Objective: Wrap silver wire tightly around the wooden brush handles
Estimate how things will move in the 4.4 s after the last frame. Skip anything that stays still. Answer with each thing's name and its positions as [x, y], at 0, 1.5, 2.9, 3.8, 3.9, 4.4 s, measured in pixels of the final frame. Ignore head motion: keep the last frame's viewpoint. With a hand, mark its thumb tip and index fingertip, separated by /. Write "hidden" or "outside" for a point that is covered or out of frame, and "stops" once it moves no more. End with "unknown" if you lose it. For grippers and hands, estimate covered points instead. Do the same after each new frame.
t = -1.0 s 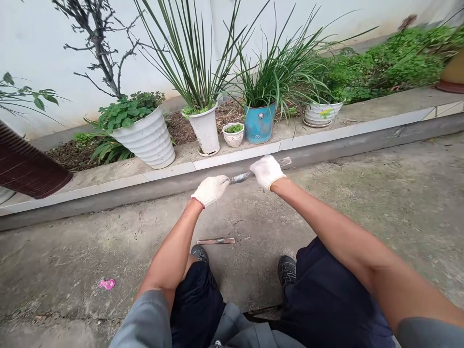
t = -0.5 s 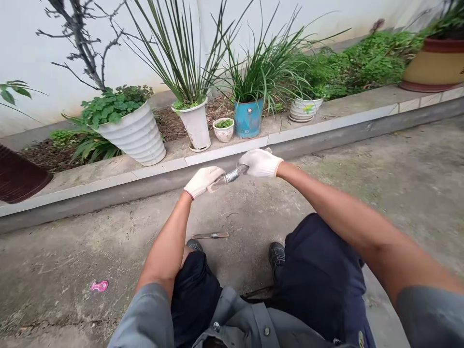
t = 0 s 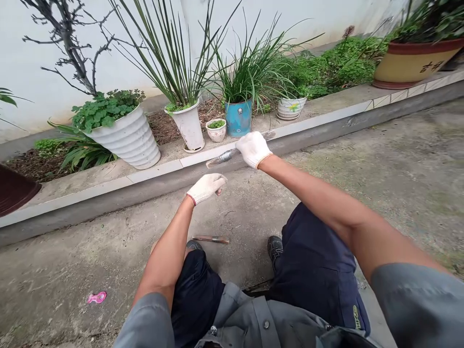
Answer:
wooden handle with thick silver wire coil: [238, 150] [242, 158] [246, 190] [246, 190] [241, 179] [249, 167]
left hand: [225, 180]/[226, 186] [229, 185]/[229, 193] [225, 184]/[223, 191] [227, 188]/[226, 194] stops
right hand: [244, 152]/[244, 151] [249, 165]/[252, 163] [256, 194]/[255, 192] [257, 195]/[256, 192] [251, 188]/[252, 184] [257, 173]/[254, 171]

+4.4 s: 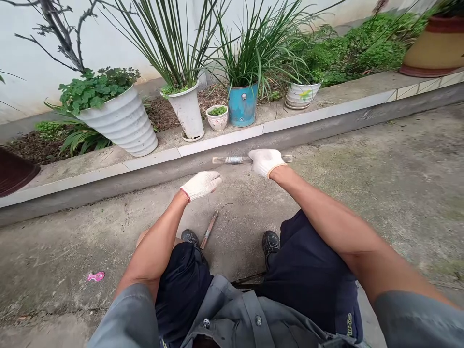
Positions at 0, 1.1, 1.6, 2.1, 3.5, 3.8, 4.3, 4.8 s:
wooden handle with thick silver wire coil: [248, 159] [249, 179] [234, 159] [249, 186] [230, 140] [240, 171] [222, 145] [246, 175]
wooden handle with thin silver wire band: [210, 229] [205, 226] [204, 225] [199, 232] [194, 239] [195, 233] [199, 225] [205, 221]
left hand: [220, 179]/[218, 188] [220, 179]/[220, 186] [225, 181]/[224, 190] [224, 181]/[222, 189] [218, 182]/[221, 187] [212, 176]/[212, 183] [222, 166]/[221, 176] [224, 170]/[222, 176]
right hand: [256, 165]/[253, 164] [260, 182]/[256, 181] [238, 169]/[243, 166] [260, 184]/[257, 184] [238, 149]/[240, 143] [252, 174]/[246, 173] [227, 161]/[231, 159] [255, 174]/[253, 175]

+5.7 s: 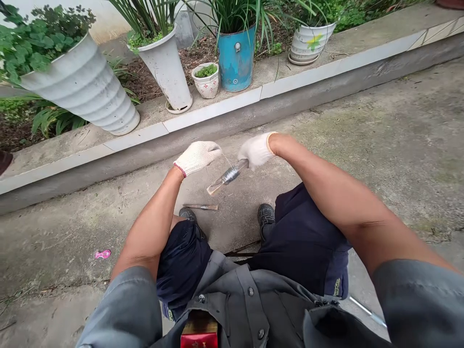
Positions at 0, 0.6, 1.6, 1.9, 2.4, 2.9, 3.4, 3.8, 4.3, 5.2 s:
wooden handle with thick silver wire coil: [236, 170] [247, 113] [251, 130] [237, 168] [252, 137] [230, 153] [252, 148] [222, 137] [248, 146] [248, 132]
left hand: [220, 152]/[219, 159] [226, 151]/[229, 158] [222, 155]/[225, 160] [213, 150]/[216, 156] [224, 161]/[223, 169] [217, 156]/[216, 164] [216, 153]/[218, 159] [217, 152]/[217, 160] [217, 152]/[219, 159] [218, 151]/[220, 157]
right hand: [254, 167]/[251, 165] [251, 122]/[253, 119] [251, 137]/[256, 135] [249, 169]/[251, 163] [260, 143]/[257, 141] [241, 163]/[243, 158] [256, 153]/[259, 151] [231, 151]/[237, 144] [246, 153]/[251, 150] [252, 140]/[253, 136]

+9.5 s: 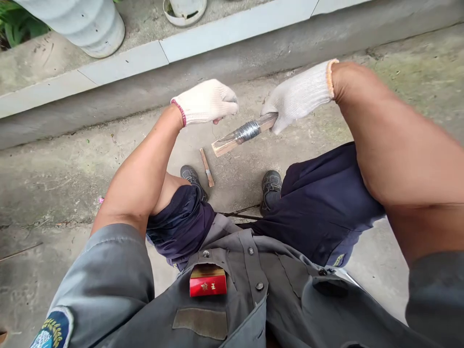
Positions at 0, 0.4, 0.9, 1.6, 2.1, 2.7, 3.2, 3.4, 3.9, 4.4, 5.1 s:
wooden handle with thick silver wire coil: [254, 128] [242, 75] [265, 61] [258, 108] [282, 48] [266, 88] [293, 82] [261, 139] [282, 51] [261, 132] [280, 89]
wooden handle with thin silver wire band: [207, 167] [205, 165] [213, 159] [218, 153] [213, 142] [204, 144] [205, 145] [201, 148] [204, 148] [200, 153] [198, 166]
left hand: [236, 111]/[227, 122] [233, 95]/[225, 108] [243, 94]/[240, 105] [242, 97]/[234, 107] [246, 98]/[246, 108] [242, 105]/[238, 117] [243, 103]/[240, 115] [234, 97]/[233, 109] [246, 114]/[238, 127] [230, 110]/[226, 120] [237, 109]/[234, 120]
right hand: [275, 136]/[279, 126] [253, 97]/[262, 93] [277, 73]/[273, 66] [273, 124]/[279, 116] [293, 71]/[298, 65] [268, 115]/[272, 110] [303, 94]/[306, 90] [283, 139]/[285, 134] [286, 72]/[298, 69] [276, 131]/[286, 126] [297, 101]/[295, 97]

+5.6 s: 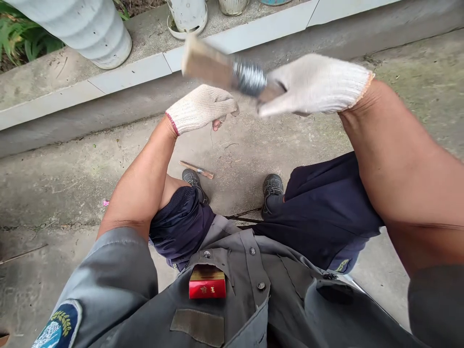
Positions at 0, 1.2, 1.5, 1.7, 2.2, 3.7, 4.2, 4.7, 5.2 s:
wooden handle with thick silver wire coil: [257, 83] [276, 32] [277, 113] [257, 143] [289, 25] hidden hidden hidden [279, 95]
wooden handle with thin silver wire band: [197, 169] [209, 167] [210, 166] [209, 167] [213, 163] [216, 163] [214, 155] [210, 146] [214, 146]
left hand: [232, 111]/[231, 121] [252, 108]/[247, 123] [244, 113]/[241, 127] [243, 113]/[235, 126] [252, 110]/[245, 128] [242, 108]/[238, 119] [249, 115]/[242, 129] [246, 104]/[241, 125] [245, 108]/[238, 124]
right hand: [260, 120]/[269, 113] [275, 74]/[284, 75] [274, 117]/[290, 114] [278, 143]/[283, 139] [280, 70]/[289, 76] unknown

